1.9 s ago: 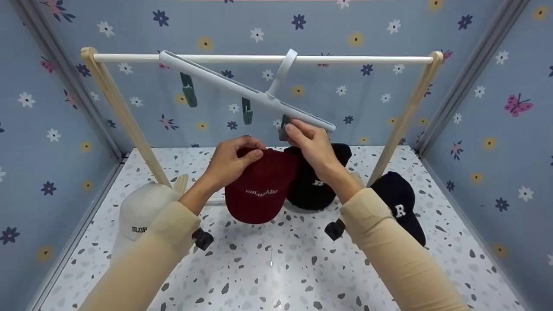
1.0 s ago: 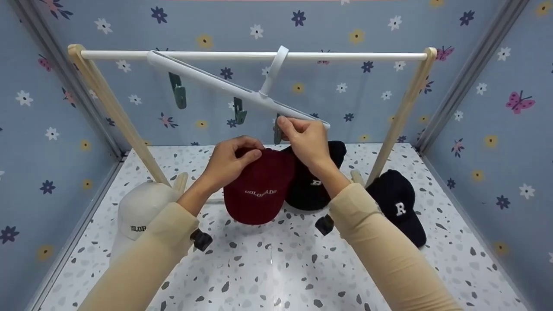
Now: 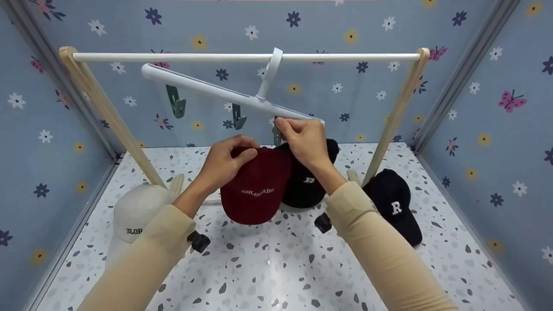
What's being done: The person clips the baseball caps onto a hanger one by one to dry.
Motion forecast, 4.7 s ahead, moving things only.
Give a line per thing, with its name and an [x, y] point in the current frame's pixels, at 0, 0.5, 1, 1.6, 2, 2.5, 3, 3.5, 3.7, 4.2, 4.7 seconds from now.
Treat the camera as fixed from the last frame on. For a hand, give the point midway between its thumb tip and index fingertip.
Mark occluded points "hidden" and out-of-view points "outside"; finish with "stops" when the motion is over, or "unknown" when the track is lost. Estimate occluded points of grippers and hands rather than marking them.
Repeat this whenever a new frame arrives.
red Colorado baseball cap: [255, 186] [257, 185] [260, 185] [262, 183] [261, 182] [259, 181] [260, 179] [261, 177] [264, 175] [262, 170] [262, 170]
left hand: [252, 146] [253, 144] [256, 141] [257, 136] [257, 135] [256, 135] [255, 133] [251, 130] [248, 131] [232, 140] [186, 151]
right hand: [270, 119] [270, 120] [270, 120] [270, 121] [270, 122] [269, 124] [267, 122] [267, 123] [270, 125] [282, 136] [281, 155]

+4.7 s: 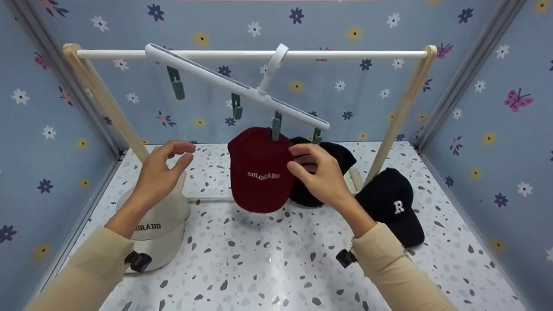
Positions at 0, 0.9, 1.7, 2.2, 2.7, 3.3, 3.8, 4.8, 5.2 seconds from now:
white Colorado baseball cap: [156, 230] [156, 230] [156, 230] [150, 217] [154, 215] [156, 214] [160, 213] [182, 196] [187, 194]
left hand: [188, 148] [141, 167] [132, 172] [137, 176] [136, 179] [133, 178] [130, 178] [149, 178] [158, 172]
right hand: [283, 153] [274, 172] [265, 185] [264, 188] [266, 190] [264, 190] [263, 191] [260, 192] [255, 188]

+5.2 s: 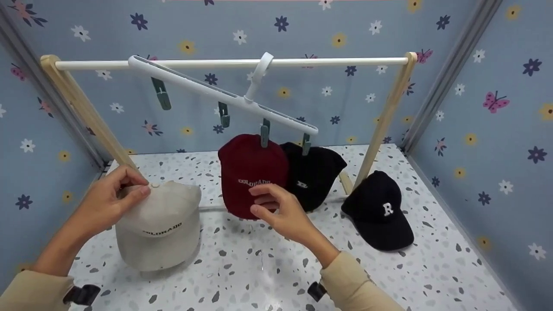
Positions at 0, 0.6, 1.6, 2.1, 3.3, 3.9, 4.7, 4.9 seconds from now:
white Colorado baseball cap: [158, 225] [173, 224] [193, 222] [206, 214] [219, 186] [219, 182] [222, 184] [224, 183]
left hand: [144, 184] [155, 182] [174, 180] [179, 174] [192, 139] [194, 137] stops
right hand: [245, 196] [216, 186] [203, 185] [208, 175] [221, 144] [222, 121] [210, 110] [209, 112]

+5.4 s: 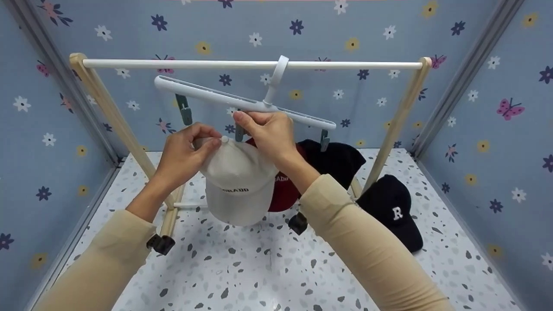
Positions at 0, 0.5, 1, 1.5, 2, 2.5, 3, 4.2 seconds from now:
white Colorado baseball cap: [239, 182] [241, 182] [242, 182] [241, 181] [242, 178] [243, 177] [248, 178] [250, 178]
left hand: [214, 135] [217, 134] [218, 130] [217, 129] [217, 129] [215, 129] [212, 129] [216, 177]
right hand: [228, 111] [229, 112] [229, 113] [229, 118] [234, 122] [255, 131] [283, 142] [353, 166]

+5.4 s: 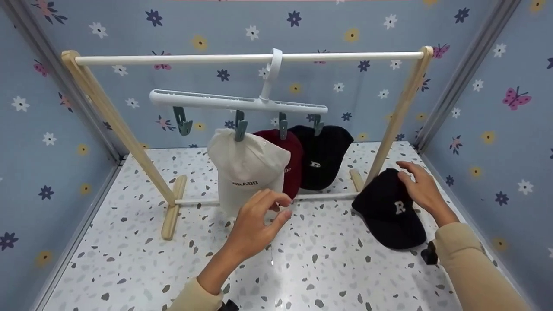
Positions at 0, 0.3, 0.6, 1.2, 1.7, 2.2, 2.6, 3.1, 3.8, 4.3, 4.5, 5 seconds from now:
dark navy baseball cap with R: [390, 209] [390, 209] [388, 207] [391, 211] [389, 215] [389, 217] [385, 219] [367, 215] [342, 228] [330, 232] [325, 234] [308, 241]
left hand: [285, 204] [290, 203] [294, 202] [297, 197] [296, 196] [298, 196] [297, 195] [301, 194] [308, 192] [306, 200] [302, 202] [290, 205]
right hand: [392, 163] [390, 162] [389, 162] [387, 169] [391, 173] [384, 174] [377, 176] [364, 180] [340, 189] [329, 193] [326, 195] [315, 200]

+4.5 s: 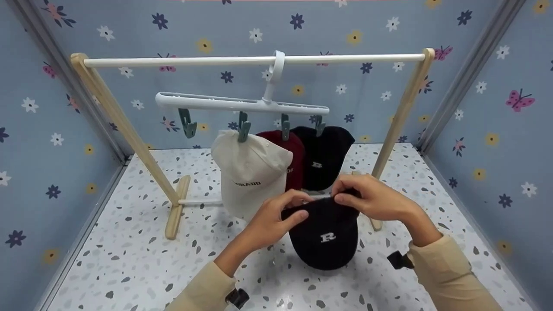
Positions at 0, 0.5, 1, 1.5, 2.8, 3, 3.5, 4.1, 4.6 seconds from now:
dark navy baseball cap with R: [324, 232] [308, 239] [295, 240] [274, 234] [225, 205] [224, 198] [222, 186] [211, 175] [208, 165]
left hand: [303, 203] [292, 205] [281, 204] [259, 197] [207, 159] [204, 151] [201, 140] [190, 124] [183, 115]
right hand: [327, 196] [317, 200] [305, 202] [284, 197] [234, 165] [232, 157] [229, 146] [216, 132] [210, 122]

